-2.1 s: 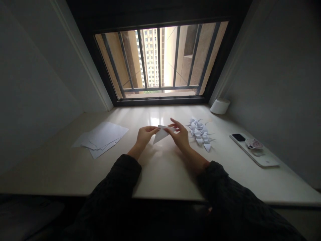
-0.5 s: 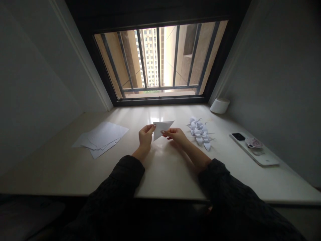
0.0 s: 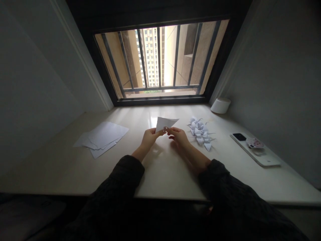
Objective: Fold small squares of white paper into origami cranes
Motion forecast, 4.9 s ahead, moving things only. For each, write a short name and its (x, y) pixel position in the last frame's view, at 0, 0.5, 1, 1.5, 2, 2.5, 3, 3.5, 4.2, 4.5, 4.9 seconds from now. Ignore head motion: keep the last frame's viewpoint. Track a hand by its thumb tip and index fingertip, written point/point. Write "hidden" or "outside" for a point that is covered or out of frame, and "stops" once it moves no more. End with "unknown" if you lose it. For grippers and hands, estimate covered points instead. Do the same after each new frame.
left hand: (166, 131)/(165, 131) (167, 133)/(166, 135) (165, 133)/(165, 134) (162, 133)/(161, 133) (161, 129)/(155, 121) (162, 129)/(162, 129) (161, 128)/(160, 128) (151, 122)/(151, 122) (153, 122)/(155, 123) (149, 121)/(152, 123) (148, 120)/(152, 123)
right hand: (166, 128)/(168, 133) (171, 124)/(171, 128) (176, 120)/(176, 125) (168, 127)/(171, 121) (167, 127)/(168, 131) (165, 129)/(166, 133) (164, 130)/(165, 135) (163, 131)/(164, 135) (164, 131)/(166, 135) (165, 129)/(164, 135) (167, 127)/(163, 132)

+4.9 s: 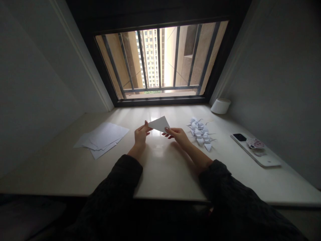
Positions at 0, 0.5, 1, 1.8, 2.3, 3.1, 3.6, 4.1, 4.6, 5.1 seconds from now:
folded white paper square: (160, 125) (161, 129) (162, 130) (163, 127) (159, 123) (161, 121) (162, 120) (160, 125) (162, 129) (163, 130)
left hand: (148, 120)/(152, 124) (158, 126)/(156, 120) (158, 128)/(157, 127) (153, 129)/(154, 127) (150, 124)/(151, 124) (151, 124)/(150, 122) (152, 123)/(151, 122) (156, 123)/(154, 118) (160, 127)/(157, 122) (161, 128)/(159, 123)
right hand: (167, 128)/(163, 133) (165, 130)/(165, 131) (165, 130)/(165, 132) (169, 129)/(169, 120) (169, 131)/(168, 124) (172, 126)/(172, 125) (174, 122)/(174, 124) (171, 125)/(173, 126) (168, 128)/(168, 121) (167, 129)/(167, 125)

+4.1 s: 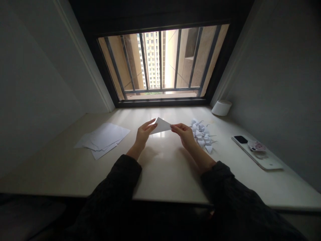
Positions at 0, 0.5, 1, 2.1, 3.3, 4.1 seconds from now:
left hand: (157, 124)/(155, 119) (161, 128)/(158, 123) (161, 129)/(159, 124) (159, 128)/(158, 128) (157, 126)/(156, 129) (166, 134)/(165, 135)
right hand: (172, 126)/(173, 127) (169, 129)/(169, 122) (168, 130)/(167, 126) (165, 130)/(166, 129) (164, 132)/(166, 137) (172, 125)/(172, 129)

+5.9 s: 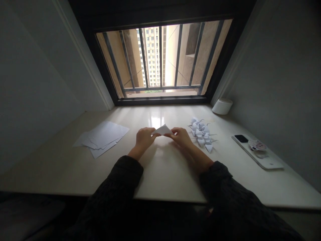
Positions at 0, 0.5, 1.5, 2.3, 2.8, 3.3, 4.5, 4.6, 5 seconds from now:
folded white paper square: (164, 131) (166, 124) (163, 128) (165, 127) (163, 128) (163, 128) (164, 131) (164, 131) (165, 126)
left hand: (161, 133)/(156, 135) (161, 129)/(156, 125) (154, 124)/(153, 124) (143, 119)/(143, 121) (152, 122)/(153, 127) (152, 122)/(152, 125) (158, 127)/(157, 127) (158, 127)/(157, 127) (158, 129)/(158, 131)
right hand: (164, 135)/(167, 135) (166, 130)/(166, 134) (163, 134)/(163, 138) (166, 133)/(166, 137) (164, 134)/(164, 138) (164, 134)/(164, 137) (169, 127)/(165, 138) (168, 128)/(165, 137) (171, 126)/(169, 130)

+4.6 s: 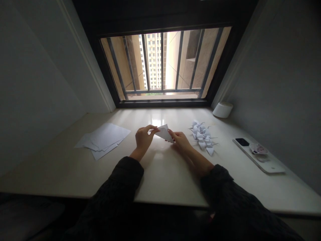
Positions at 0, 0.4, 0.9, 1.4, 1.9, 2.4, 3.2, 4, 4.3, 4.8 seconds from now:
folded white paper square: (165, 133) (166, 128) (165, 126) (165, 126) (164, 124) (166, 125) (165, 129) (162, 134) (163, 132) (165, 131)
left hand: (159, 129)/(158, 129) (159, 132)/(159, 133) (158, 130)/(157, 130) (157, 127)/(155, 128) (157, 126)/(155, 129) (159, 128)/(155, 130) (159, 129)/(154, 122) (161, 131)/(160, 128) stops
right hand: (168, 130)/(166, 139) (172, 129)/(170, 132) (173, 129)/(172, 130) (173, 129)/(174, 122) (171, 128)/(170, 130) (173, 127)/(173, 127) (172, 128)/(174, 124) (168, 132)/(169, 127) (166, 133)/(168, 127) (163, 134)/(164, 137)

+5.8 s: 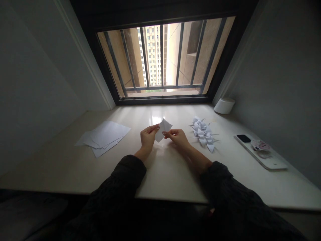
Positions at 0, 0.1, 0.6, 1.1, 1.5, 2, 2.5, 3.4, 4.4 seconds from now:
folded white paper square: (163, 130) (163, 130) (166, 124) (166, 125) (165, 125) (164, 126) (163, 128) (163, 126) (164, 126)
left hand: (160, 127)/(159, 124) (160, 127)/(158, 123) (165, 129)/(164, 130) (166, 130)/(165, 132) (165, 129)/(164, 132) (163, 129)/(161, 131) (162, 133)/(160, 132) (161, 127)/(162, 128) (157, 126)/(158, 126)
right hand: (164, 133)/(165, 138) (164, 132)/(166, 138) (168, 128)/(167, 132) (172, 125)/(172, 129) (174, 124)/(172, 128) (176, 123)/(175, 127) (167, 131)/(167, 131) (166, 130)/(166, 133) (164, 131)/(166, 135)

